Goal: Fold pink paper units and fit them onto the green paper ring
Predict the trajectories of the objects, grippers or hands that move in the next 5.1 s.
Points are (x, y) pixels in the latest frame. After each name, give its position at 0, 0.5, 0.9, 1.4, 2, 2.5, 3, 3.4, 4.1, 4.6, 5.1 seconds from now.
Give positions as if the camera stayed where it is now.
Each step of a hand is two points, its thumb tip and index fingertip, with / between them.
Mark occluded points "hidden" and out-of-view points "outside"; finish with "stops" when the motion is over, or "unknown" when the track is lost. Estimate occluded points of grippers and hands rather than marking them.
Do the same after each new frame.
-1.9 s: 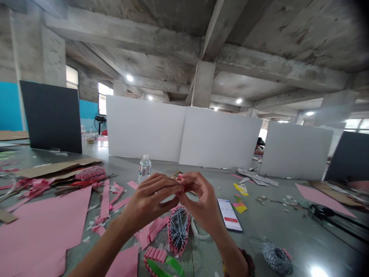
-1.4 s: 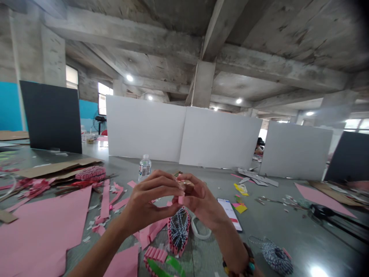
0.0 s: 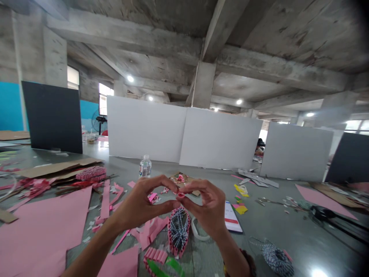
small rolled pink paper strip: (180, 195) (180, 193) (180, 191) (178, 190) (177, 189) (178, 187) (179, 184) (182, 185) (184, 193) (180, 208) (186, 202)
green paper ring edged with pink rolls: (163, 264) (163, 264) (163, 264) (163, 264) (163, 264) (163, 264) (163, 264) (163, 264) (167, 244) (166, 236) (167, 206)
left hand: (176, 203)/(178, 193) (175, 196)/(180, 192) (175, 196)/(182, 191) (175, 194)/(181, 191) (176, 191)/(179, 190) (177, 191)/(179, 188) (178, 189)/(183, 184) (175, 217)/(179, 205) (163, 239)/(169, 235) (162, 228)/(168, 225) (170, 201)/(175, 197)
right hand: (179, 199)/(185, 190) (181, 198)/(185, 194) (182, 195)/(183, 194) (181, 194)/(181, 191) (181, 196)/(180, 189) (182, 196)/(177, 186) (180, 190)/(177, 186) (179, 191)/(180, 187) (183, 200)/(182, 196) (185, 213)/(179, 212) (189, 208)/(183, 211)

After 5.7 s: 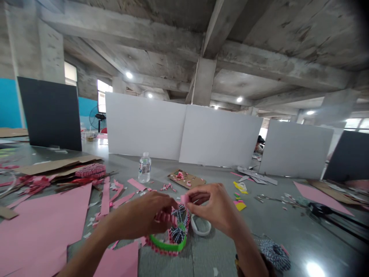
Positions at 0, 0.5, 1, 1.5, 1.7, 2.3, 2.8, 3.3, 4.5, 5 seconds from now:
small rolled pink paper strip: (185, 199) (181, 199) (180, 202) (181, 197) (182, 197) (182, 186) (185, 186) (181, 193) (179, 198) (177, 196)
green paper ring edged with pink rolls: (167, 235) (149, 256) stops
left hand: (166, 224)/(178, 212) (166, 243)/(172, 237) (177, 202)/(182, 203) (176, 197)/(182, 196) (177, 199)/(183, 196) (173, 190)/(175, 189) (171, 191)/(173, 190) (173, 197)/(178, 189) (181, 203)/(177, 201) (179, 198)/(176, 194)
right hand: (189, 206)/(180, 203) (184, 209)/(180, 205) (183, 211)/(177, 207) (184, 202)/(180, 201) (183, 203)/(181, 201) (183, 189)/(183, 184) (191, 187)/(189, 182) (192, 187)/(192, 183) (181, 199)/(182, 199) (174, 202)/(178, 176)

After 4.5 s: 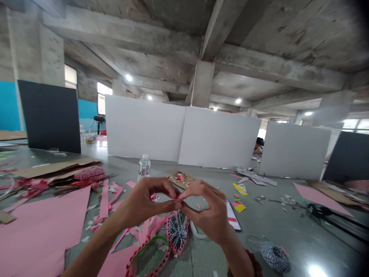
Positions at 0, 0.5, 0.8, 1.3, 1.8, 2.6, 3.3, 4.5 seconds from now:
small rolled pink paper strip: (178, 200) (176, 198) (174, 198) (177, 186) (178, 189) (182, 192) (183, 200) (176, 197)
left hand: (180, 205)/(176, 203) (177, 200)/(175, 196) (175, 200)/(172, 193) (171, 193)/(171, 183) (173, 191)/(176, 183) (180, 207)/(189, 200) (182, 208)/(185, 209) (174, 203)/(176, 197)
right hand: (180, 201)/(180, 201) (173, 204)/(177, 177) (172, 209)/(170, 183) (184, 187)/(184, 184) (183, 195)/(182, 192) (177, 202)/(183, 180) (181, 215)/(172, 179) (180, 193)/(192, 190)

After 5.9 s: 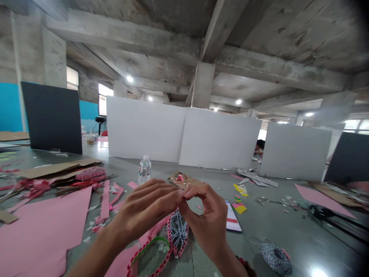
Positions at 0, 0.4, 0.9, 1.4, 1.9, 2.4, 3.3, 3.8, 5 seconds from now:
small rolled pink paper strip: (182, 197) (181, 199) (181, 201) (179, 203) (178, 200) (178, 199) (170, 192) (171, 188) (179, 184)
left hand: (177, 204)/(183, 196) (174, 209)/(185, 202) (175, 209)/(178, 203) (173, 201)/(175, 203) (172, 202)/(176, 206) (172, 202)/(177, 207) (173, 197)/(177, 191) (168, 191)/(174, 185) (173, 187)/(178, 181)
right hand: (181, 198)/(186, 199) (180, 199)/(186, 194) (175, 213)/(188, 205) (173, 216)/(184, 205) (177, 212)/(182, 202) (180, 205)/(184, 199) (168, 204)/(177, 190) (175, 193)/(174, 189) (181, 189)/(178, 182)

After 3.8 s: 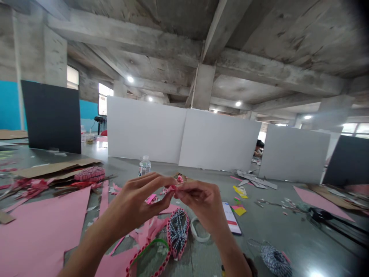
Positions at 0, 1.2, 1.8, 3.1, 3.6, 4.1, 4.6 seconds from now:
small rolled pink paper strip: (173, 189) (181, 185) (180, 195) (181, 189) stops
left hand: (170, 192)/(176, 186) (175, 188)/(180, 182) (178, 196)/(184, 191) (177, 194)/(183, 187) (177, 192)/(182, 183) (175, 190)/(180, 185) (175, 190)/(183, 189)
right hand: (177, 194)/(176, 190) (182, 190)/(180, 183) (185, 193)/(189, 192) (181, 193)/(182, 190) (186, 192)/(185, 192) (185, 196)/(183, 193) (185, 197)/(182, 192)

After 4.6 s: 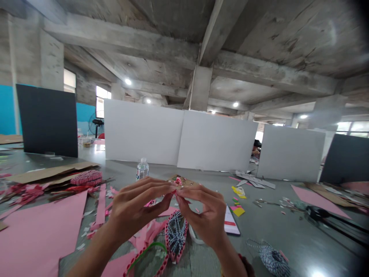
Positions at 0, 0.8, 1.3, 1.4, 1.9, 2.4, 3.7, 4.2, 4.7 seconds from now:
small rolled pink paper strip: (175, 192) (175, 190) (174, 191) (176, 190) (176, 191) (176, 191) (174, 190) (172, 198) (176, 209)
left hand: (170, 193)/(177, 192) (170, 195)/(176, 195) (169, 195)/(174, 198) (170, 196)/(176, 197) (171, 194)/(177, 192) (171, 193)/(175, 190) (170, 192)/(175, 188) (177, 199)/(182, 196) (180, 214)/(186, 209)
right hand: (180, 200)/(176, 195) (177, 197)/(174, 192) (178, 193)/(176, 190) (180, 192)/(178, 188) (180, 195)/(177, 192) (178, 197)/(178, 191) (178, 193)/(178, 187) (176, 199)/(181, 188) (173, 218)/(169, 180)

